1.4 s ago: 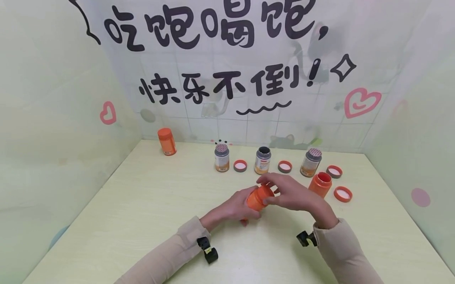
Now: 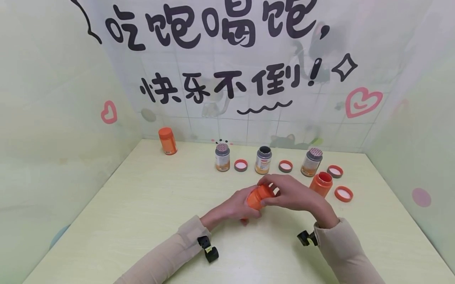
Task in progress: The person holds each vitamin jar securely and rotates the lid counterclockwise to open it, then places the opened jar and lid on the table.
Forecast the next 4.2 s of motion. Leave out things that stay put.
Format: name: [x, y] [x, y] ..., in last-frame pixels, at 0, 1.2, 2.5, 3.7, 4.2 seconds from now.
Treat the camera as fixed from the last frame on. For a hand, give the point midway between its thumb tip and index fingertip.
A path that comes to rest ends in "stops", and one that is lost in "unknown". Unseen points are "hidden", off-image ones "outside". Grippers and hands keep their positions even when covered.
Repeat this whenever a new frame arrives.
orange vitamin jar: [255, 202] [256, 202] [259, 193] [267, 186] [268, 187]
orange jar lid: [265, 193] [270, 191] [288, 172] [289, 176] [287, 180]
left hand: [257, 205] [257, 206] [264, 191] [266, 183] [266, 183]
right hand: [253, 195] [258, 194] [275, 173] stops

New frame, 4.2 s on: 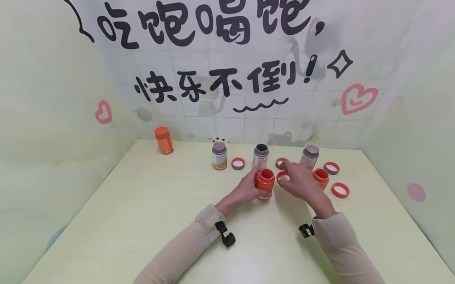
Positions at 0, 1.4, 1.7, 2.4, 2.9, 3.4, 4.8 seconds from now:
orange jar lid: [284, 177] [283, 188] [282, 188] [283, 190] [286, 185] stops
orange vitamin jar: [165, 143] [165, 143] [165, 143] [165, 143] [165, 143] [166, 142] [190, 161]
orange jar lid: [161, 131] [161, 131] [161, 131] [161, 131] [161, 131] [162, 131] [190, 149]
left hand: [263, 181] [264, 182] [260, 182] [202, 171] [164, 152] [156, 137] [188, 157]
right hand: [271, 173] [273, 186] [273, 187] [275, 192] [256, 210] [253, 211] [252, 210]

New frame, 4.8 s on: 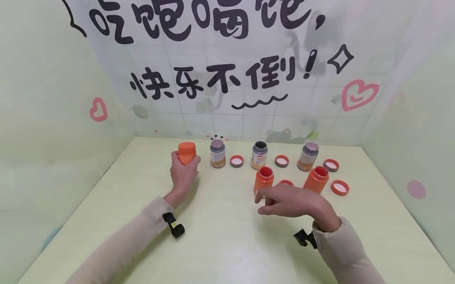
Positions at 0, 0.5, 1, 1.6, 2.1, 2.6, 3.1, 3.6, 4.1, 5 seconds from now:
orange vitamin jar: [187, 160] [221, 183] [242, 201] [248, 208] stops
orange jar lid: [187, 148] [223, 171] [248, 188] [256, 200] stops
left hand: [186, 155] [223, 179] [246, 199] [250, 211] stops
right hand: [251, 210] [250, 201] [245, 183] [250, 201] [251, 203] [250, 203] [244, 200] [243, 201] [245, 199] [250, 204]

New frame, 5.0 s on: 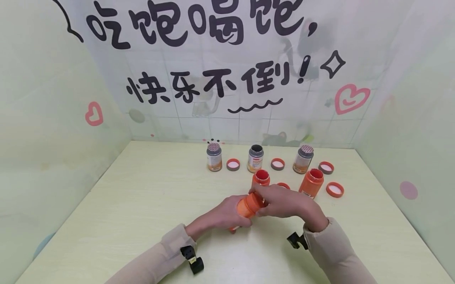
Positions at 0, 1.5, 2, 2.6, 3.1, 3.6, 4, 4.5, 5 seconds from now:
orange vitamin jar: [245, 210] [244, 211] [244, 211] [244, 211] [245, 210] [244, 211] [244, 210] [226, 190] [213, 181]
orange jar lid: [255, 201] [255, 202] [254, 202] [255, 201] [255, 202] [254, 202] [259, 195] [257, 188] [254, 181]
left hand: [247, 216] [247, 216] [247, 216] [247, 216] [246, 217] [247, 216] [247, 215] [230, 185] [215, 176]
right hand: [246, 206] [247, 206] [241, 199] [246, 204] [245, 207] [242, 203] [246, 200] [247, 193] [242, 182]

